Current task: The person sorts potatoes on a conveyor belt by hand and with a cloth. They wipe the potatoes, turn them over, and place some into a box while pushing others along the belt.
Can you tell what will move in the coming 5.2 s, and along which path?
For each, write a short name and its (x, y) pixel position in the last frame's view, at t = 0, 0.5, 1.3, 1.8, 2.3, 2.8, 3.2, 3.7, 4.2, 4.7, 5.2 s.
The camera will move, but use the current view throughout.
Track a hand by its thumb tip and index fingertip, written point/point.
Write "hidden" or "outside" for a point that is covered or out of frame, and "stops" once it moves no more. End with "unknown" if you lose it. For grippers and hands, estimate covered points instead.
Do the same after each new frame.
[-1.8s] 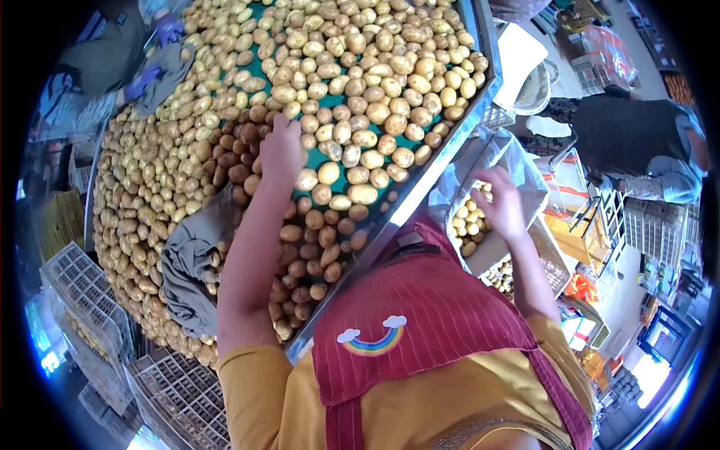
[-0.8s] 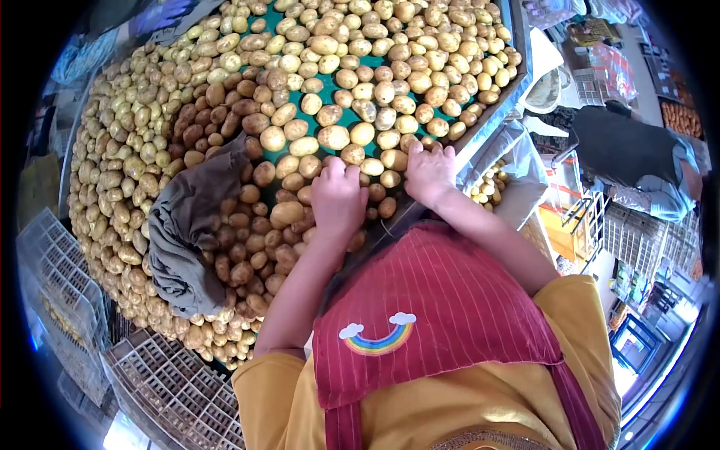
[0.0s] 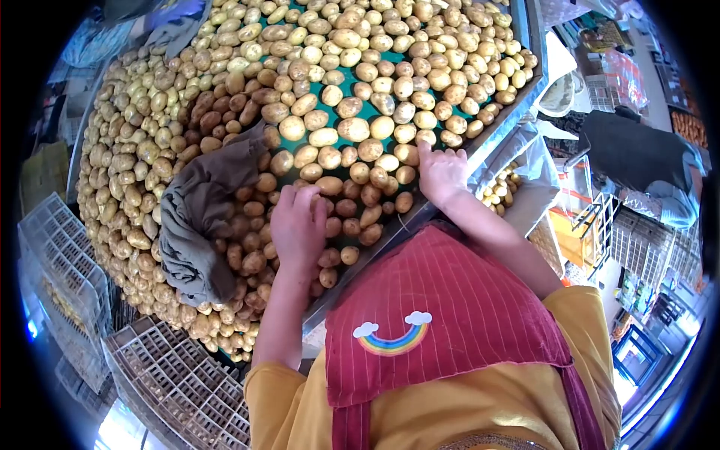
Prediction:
grey-brown wiping cloth: (193, 214) (193, 214) (193, 214) (193, 214) (193, 214) (193, 214) (193, 214) (212, 190) (271, 147) (331, 123) (331, 123)
small tan potato: hidden (425, 141) (427, 154) (583, 198) hidden hidden hidden hidden hidden hidden hidden
left hand: (324, 202)/(319, 191) (348, 153)/(345, 150) (429, 163)/(438, 123) (399, 175)/(406, 145) (385, 121)/(388, 77) outside (359, 63)/(359, 33) (200, 199)/(192, 195) (334, 162)/(326, 157) (367, 3)/outside (429, 19)/(424, 5)
right hand: (431, 168)/(427, 152) (425, 170)/(422, 162) (441, 124)/(407, 125) (599, 202)/(588, 188) (461, 122)/(461, 78) (428, 19)/(418, 3) (439, 91)/(431, 57) (468, 76)/(467, 53) (426, 20)/(422, 11) (424, 41)/(422, 33) (449, 21)/(428, 23)

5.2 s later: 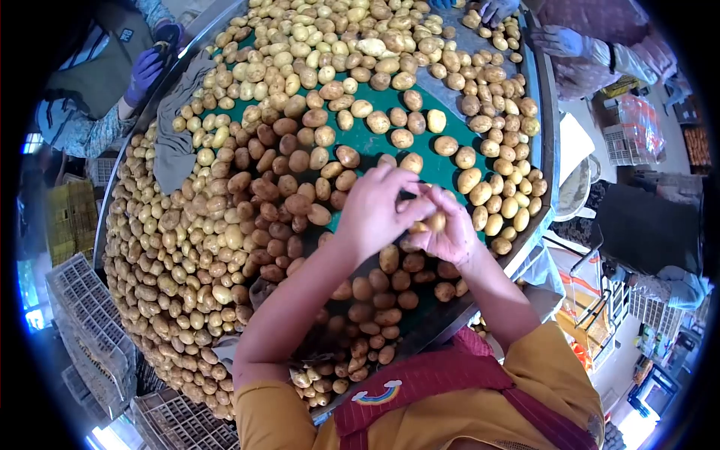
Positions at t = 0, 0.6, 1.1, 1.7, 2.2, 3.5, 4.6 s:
handful of small potatoes: (429, 223) (442, 258) (444, 260) (454, 239) (437, 252) (461, 350) hidden
left hand: (412, 192)/(406, 171) (358, 119)/(353, 105) (338, 97)/(342, 77) (392, 140)/(401, 112) (378, 90)/(362, 87) (388, 273)/(391, 255) (462, 366)/(477, 338)
right hand: (437, 185)/(414, 190) (440, 233)/(414, 232) (437, 236)/(413, 238) (452, 209)/(432, 211) (434, 220)/(412, 228) (478, 331)/(460, 341) (540, 342)/(555, 329)

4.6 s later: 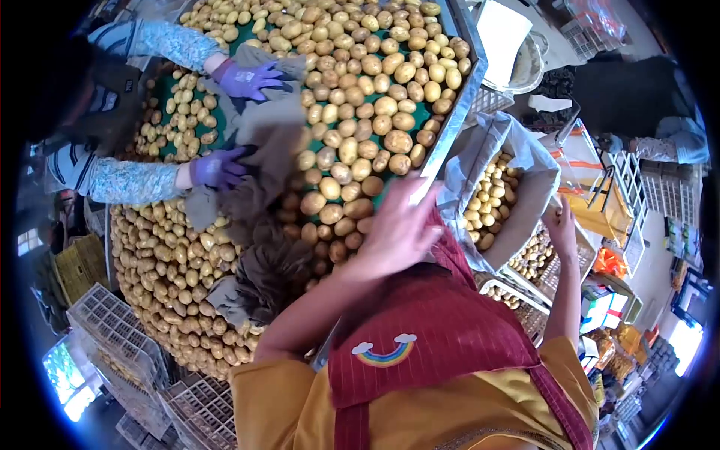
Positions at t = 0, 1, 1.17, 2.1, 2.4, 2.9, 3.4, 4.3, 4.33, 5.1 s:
grey-brown wiping cloth: (268, 272) (268, 272) (268, 272) (268, 272) (268, 272) (268, 272) (241, 231) (234, 187) (249, 185) (292, 149)
round blemished potato: hidden (401, 169) (406, 173) (396, 206) (389, 210) (356, 159) hidden hidden hidden hidden
left hand: (439, 229)/(436, 185) (326, 201)/(307, 155) (329, 188)/(306, 143) (398, 215)/(389, 190) (389, 216)/(380, 193) (296, 259)/(258, 237) (245, 279)/(233, 263) (194, 251)/(181, 210) (216, 241)/(200, 195) (323, 225)/(319, 182)
right hand: (545, 215)/(556, 195) (404, 175)/(405, 158) (409, 183)/(415, 169) (395, 214)/(392, 194) (400, 186)/(385, 193) (355, 148)/(356, 156) (297, 242)/(252, 224) (368, 165)/(318, 146) (373, 177)/(325, 160) (368, 190)/(317, 185)

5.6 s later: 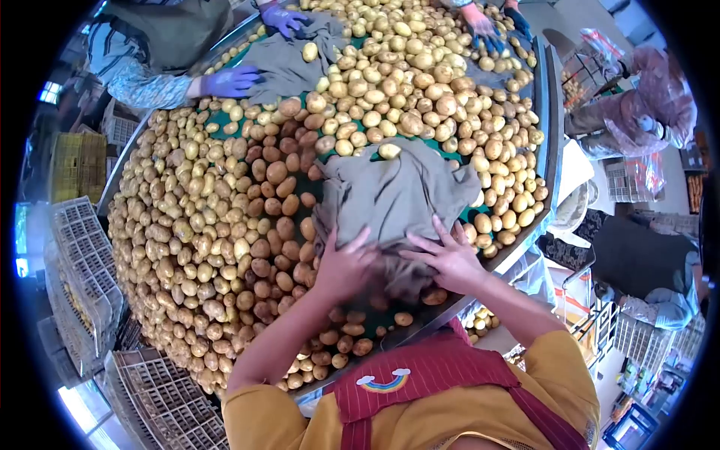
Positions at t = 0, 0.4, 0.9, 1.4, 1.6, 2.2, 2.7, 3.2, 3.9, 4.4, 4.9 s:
grey-brown wiping cloth: (391, 211) (389, 181) (384, 88) (395, 192) (415, 135) (392, 195) (403, 191) (408, 192) (431, 207) (418, 214) (442, 224)
small yellow potato: hidden hidden hidden hidden hidden hidden (433, 62) (430, 102) hidden hidden hidden
left hand: (366, 263)/(376, 251) (337, 157)/(316, 123) (389, 80)/(385, 56) (414, 199)/(415, 164) (404, 137)/(412, 113) (379, 213)/(391, 194) (379, 209)/(393, 193) (382, 211)/(394, 197) (427, 243)/(433, 227) (417, 253)/(426, 242) (448, 245)/(438, 229)
right hand: (440, 267)/(421, 253) (475, 120)/(471, 96) (396, 86)/(394, 63) (424, 207)/(421, 166) (417, 151)/(418, 118) (336, 61)/(336, 61) (423, 64)/(428, 60) (426, 109)/(433, 103) (560, 257)/(570, 246) (487, 76)/(493, 69) (532, 328)/(562, 309)

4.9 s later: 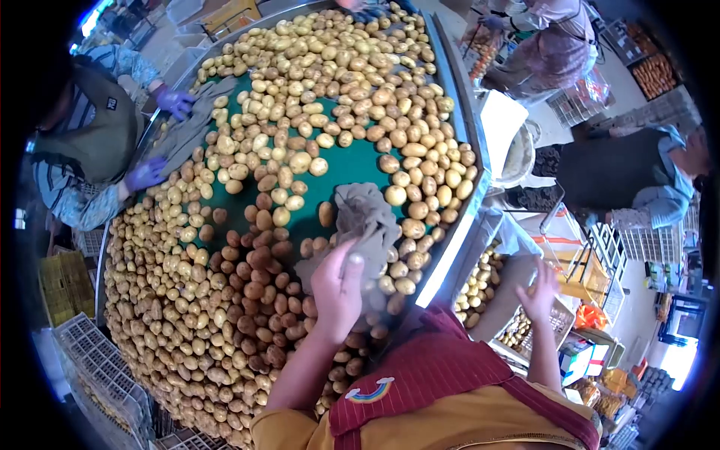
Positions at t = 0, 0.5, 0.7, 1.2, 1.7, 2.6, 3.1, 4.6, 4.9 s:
grey-brown wiping cloth: (358, 234) (353, 319) (347, 257) (377, 138) (366, 185) (363, 205) (389, 228) (411, 174) (381, 162)
round golden-brown potato: hidden hidden hidden hidden hidden (401, 125) (435, 183) hidden hidden
left hand: (359, 254)/(354, 241) (231, 317)/(220, 295) (327, 309)/(323, 287) (301, 203)/(303, 187) (343, 273)/(348, 248) (350, 293)/(348, 282) (353, 293)/(348, 282) (420, 213)/(409, 198) (437, 175)/(434, 156)
right hand: (516, 288)/(539, 257) (354, 317)/(313, 300) (367, 316)/(339, 307) (347, 222)/(329, 204) (370, 273)/(353, 253) (403, 123)/(393, 114) (420, 193)/(422, 177) (470, 175)/(478, 161) (469, 172)/(472, 161)

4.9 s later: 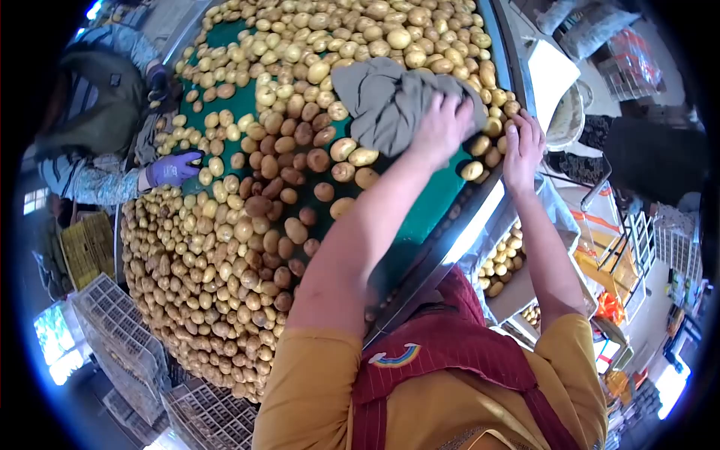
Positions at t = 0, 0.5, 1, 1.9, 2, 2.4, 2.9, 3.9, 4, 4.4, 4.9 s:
grey-brown wiping cloth: (399, 103) (201, 183) (246, 171) (314, 366) stops
oval yellow potato: hidden hidden hidden hidden (401, 104) (370, 141) (403, 246) hidden hidden hidden hidden
left hand: (471, 125)/(469, 102) (156, 239)/(168, 207) (301, 169)/(295, 151) (269, 219)/(255, 193) (306, 195)/(288, 163) (335, 225)/(315, 196) (409, 260)/(402, 230) (233, 207)/(236, 195) (217, 231)/(217, 218) (239, 278)/(237, 266) (319, 268)/(332, 255)
right hand: (511, 127)/(515, 114) (504, 126)/(510, 117) (445, 139)/(446, 112) (400, 137)/(400, 145) (394, 114)/(404, 117) (375, 152)/(372, 133) (394, 263)/(394, 237) (467, 245)/(460, 231) (393, 239)/(386, 231) (318, 221)/(308, 214) (371, 255)/(365, 249)

